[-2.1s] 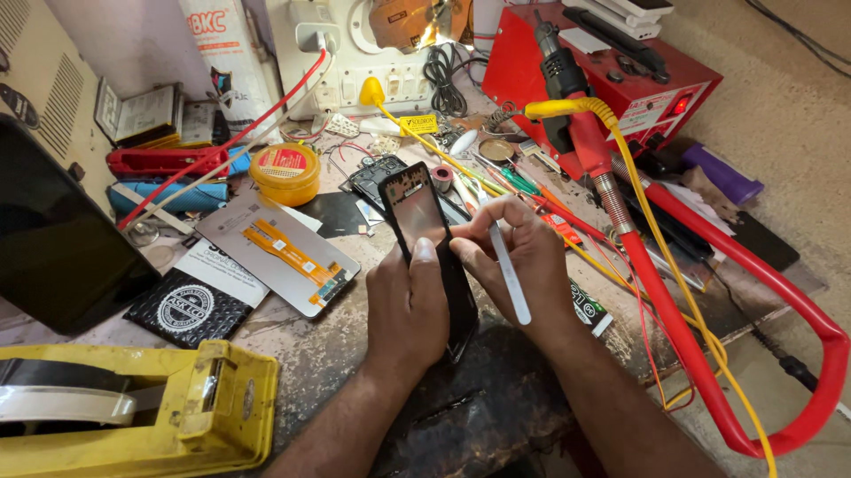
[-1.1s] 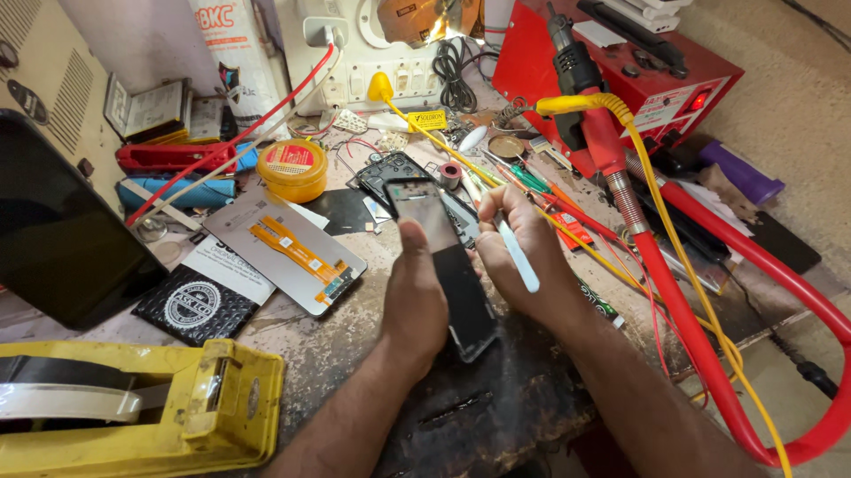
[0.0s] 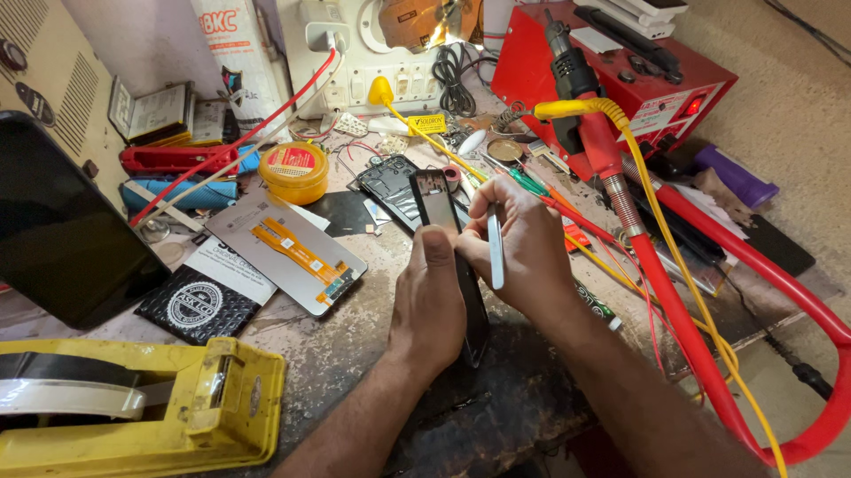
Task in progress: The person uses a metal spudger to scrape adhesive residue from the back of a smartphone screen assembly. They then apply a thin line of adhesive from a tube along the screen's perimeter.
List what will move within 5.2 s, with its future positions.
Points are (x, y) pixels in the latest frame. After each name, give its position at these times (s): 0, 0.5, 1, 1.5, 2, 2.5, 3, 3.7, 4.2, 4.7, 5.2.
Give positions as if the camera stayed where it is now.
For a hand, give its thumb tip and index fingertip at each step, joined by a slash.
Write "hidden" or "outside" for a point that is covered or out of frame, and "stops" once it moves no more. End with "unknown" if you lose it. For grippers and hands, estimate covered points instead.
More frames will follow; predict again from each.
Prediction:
black smartphone screen frame: (449, 259) (440, 257) (440, 262) (449, 229) (444, 243) (439, 255) (435, 252) (431, 253) (436, 257) (434, 253) (438, 245)
metal tweezers (spudger tool): (495, 244) (498, 268) (522, 274) (501, 255) (532, 242) (560, 239) (503, 276) (473, 288) (522, 277) (504, 292) (487, 291)
left hand: (430, 234)/(451, 249) (414, 224)/(431, 219) (399, 224)/(474, 253) (450, 232)/(450, 216) (396, 209)/(467, 222) (386, 211)/(467, 241) (409, 228)/(446, 233) (410, 237)/(448, 233) (406, 240)/(442, 252) (413, 236)/(455, 235) (432, 253)/(463, 235)
right hand: (451, 235)/(478, 220) (465, 247)/(477, 238) (477, 264)/(492, 248) (467, 244)/(489, 232) (485, 225)/(495, 219) (513, 222)/(512, 209) (466, 250)/(482, 247) (463, 262)/(458, 243) (489, 249)/(493, 235) (479, 277)/(488, 266) (470, 273)/(484, 265)

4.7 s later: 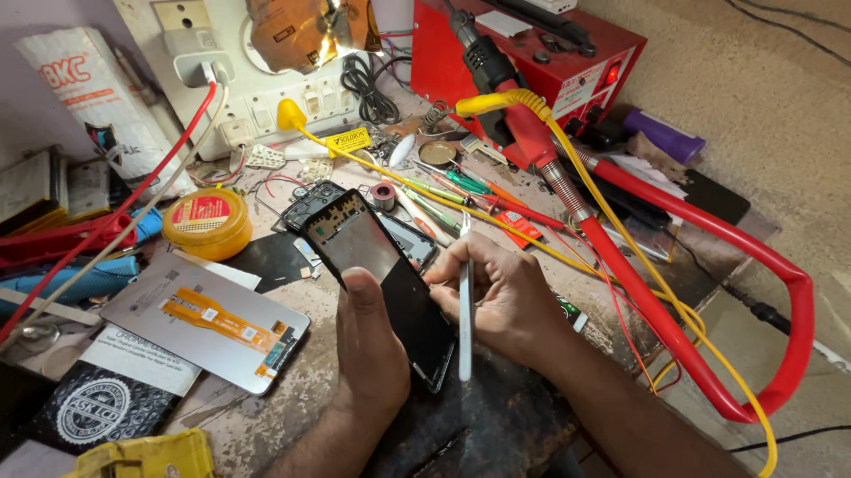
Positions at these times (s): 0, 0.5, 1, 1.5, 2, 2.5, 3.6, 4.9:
black smartphone screen frame: (382, 285) (380, 281) (360, 283) (362, 280) (370, 281) (352, 284) (352, 284) (403, 285)
metal tweezers (spudger tool): (465, 305) (447, 310) (501, 291) (475, 316) (471, 316) (516, 291) (494, 305) (451, 278)
left hand: (351, 278)/(402, 257) (372, 298)/(409, 258) (318, 275)/(389, 255) (331, 280)/(402, 260) (345, 282)/(411, 273) (300, 272)/(382, 253) (300, 278)/(380, 245) (394, 277)/(411, 280)
right hand: (436, 296)/(443, 282) (426, 295)/(438, 283) (466, 277)/(461, 270) (443, 299)/(458, 289) (439, 296)/(453, 293) (470, 273)/(482, 269) (455, 290)/(469, 277) (438, 270)/(445, 258)

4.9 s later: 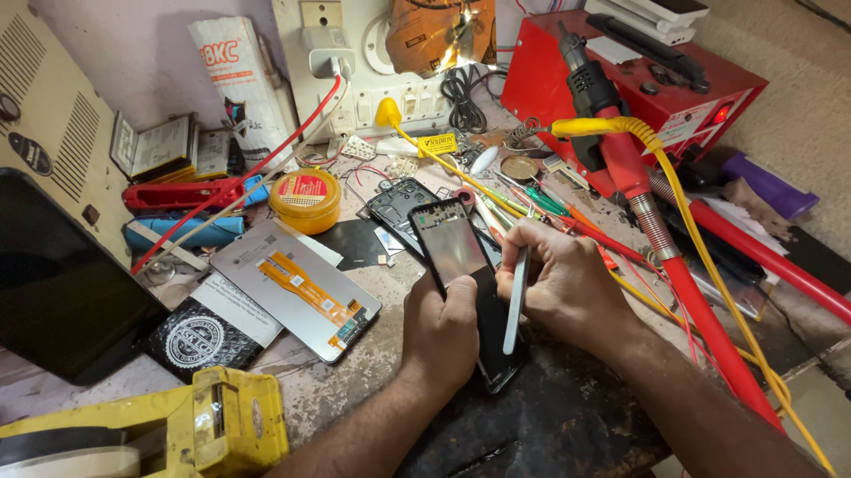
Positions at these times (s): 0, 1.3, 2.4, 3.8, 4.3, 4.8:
black smartphone screen frame: (468, 289) (475, 291) (477, 293) (489, 298) stops
metal tweezers (spudger tool): (516, 292) (519, 239) (512, 224) (519, 242) (517, 247) (516, 249)
left hand: (462, 280)/(476, 286) (466, 277)/(477, 279) (469, 279)/(484, 297) (459, 268)/(487, 266) stops
right hand: (504, 282)/(513, 271) (486, 235)/(502, 226) (477, 219)/(498, 205) (481, 233)/(476, 214) (478, 243)/(473, 226) (481, 247)/(473, 231)

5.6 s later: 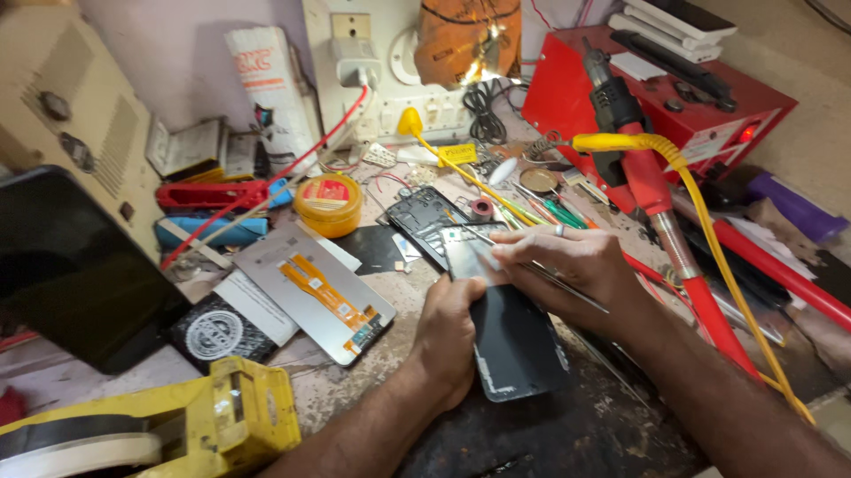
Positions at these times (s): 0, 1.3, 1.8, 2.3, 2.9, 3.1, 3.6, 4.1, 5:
black smartphone screen frame: (505, 312) (503, 314) (504, 312) (505, 312) (476, 263) (455, 253) (436, 253) (436, 253) (456, 258)
metal tweezers (spudger tool): (543, 272) (540, 274) (572, 280) (606, 222) (579, 211) (577, 237) (586, 259) (577, 262) (568, 239)
left hand: (478, 279)/(497, 276) (481, 282)/(503, 274) (482, 280)/(503, 282) (479, 279)/(504, 287) (443, 261)/(486, 255) (509, 308)/(519, 264) (484, 274)/(474, 244) (483, 276)/(483, 261) (498, 284)/(506, 284)
right hand: (505, 273)/(499, 255) (505, 269)/(497, 249) (538, 272)/(532, 249) (581, 204)/(569, 181) (542, 207)/(549, 198) (537, 230)/(549, 222) (531, 272)/(555, 254) (520, 273)/(545, 261) (520, 251)/(538, 238)

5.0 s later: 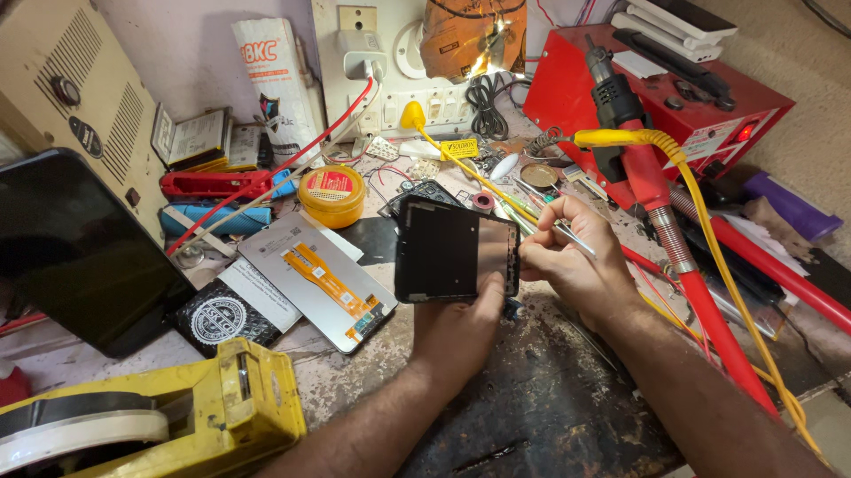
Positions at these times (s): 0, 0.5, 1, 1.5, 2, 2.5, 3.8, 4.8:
black smartphone screen frame: (457, 251) (462, 257) (432, 247) (439, 250) (449, 255) (430, 246) (431, 246) (455, 281)
metal tweezers (spudger tool): (568, 234) (557, 242) (572, 240) (572, 251) (566, 214) (609, 255) (600, 350) (594, 414)
left hand: (498, 276)/(506, 277) (498, 282)/(500, 276) (481, 266)/(488, 257) (488, 272)/(493, 279) (493, 283)/(490, 296) (479, 265)/(477, 252) (477, 267)/(476, 256) (491, 315)/(487, 321)
right hand: (520, 245)/(538, 233) (519, 246)/(536, 236) (541, 237)/(546, 230) (518, 249)/(543, 232) (545, 228)/(554, 212) (579, 256)/(567, 235) (552, 322)/(557, 306) (552, 380)/(563, 365)

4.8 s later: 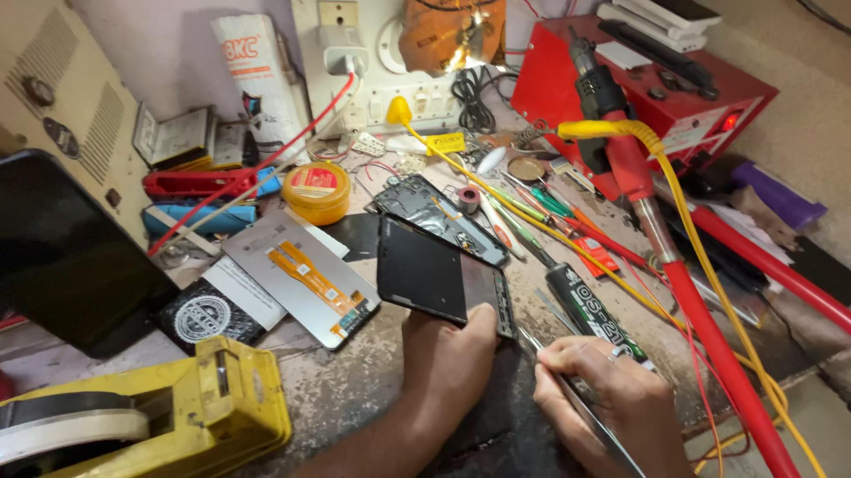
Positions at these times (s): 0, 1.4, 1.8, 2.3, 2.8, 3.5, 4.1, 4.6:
metal tweezers (spudger tool): (580, 405) (584, 376) (571, 349) (586, 346) (612, 343) (598, 306) (629, 286) (608, 290)
left hand: (478, 309)/(475, 315) (478, 302)/(475, 302) (478, 302)/(476, 312) (479, 303)/(478, 310) (477, 304)/(474, 312) (488, 297)/(493, 285) (482, 293)/(487, 279) (495, 304)/(501, 289)
right hand: (539, 372)/(550, 357) (545, 353)/(548, 333) (530, 324)/(531, 308) (536, 313)/(539, 301) (548, 321)/(553, 315) (531, 287)/(565, 268) (563, 257)/(588, 256) (546, 272)/(574, 262)

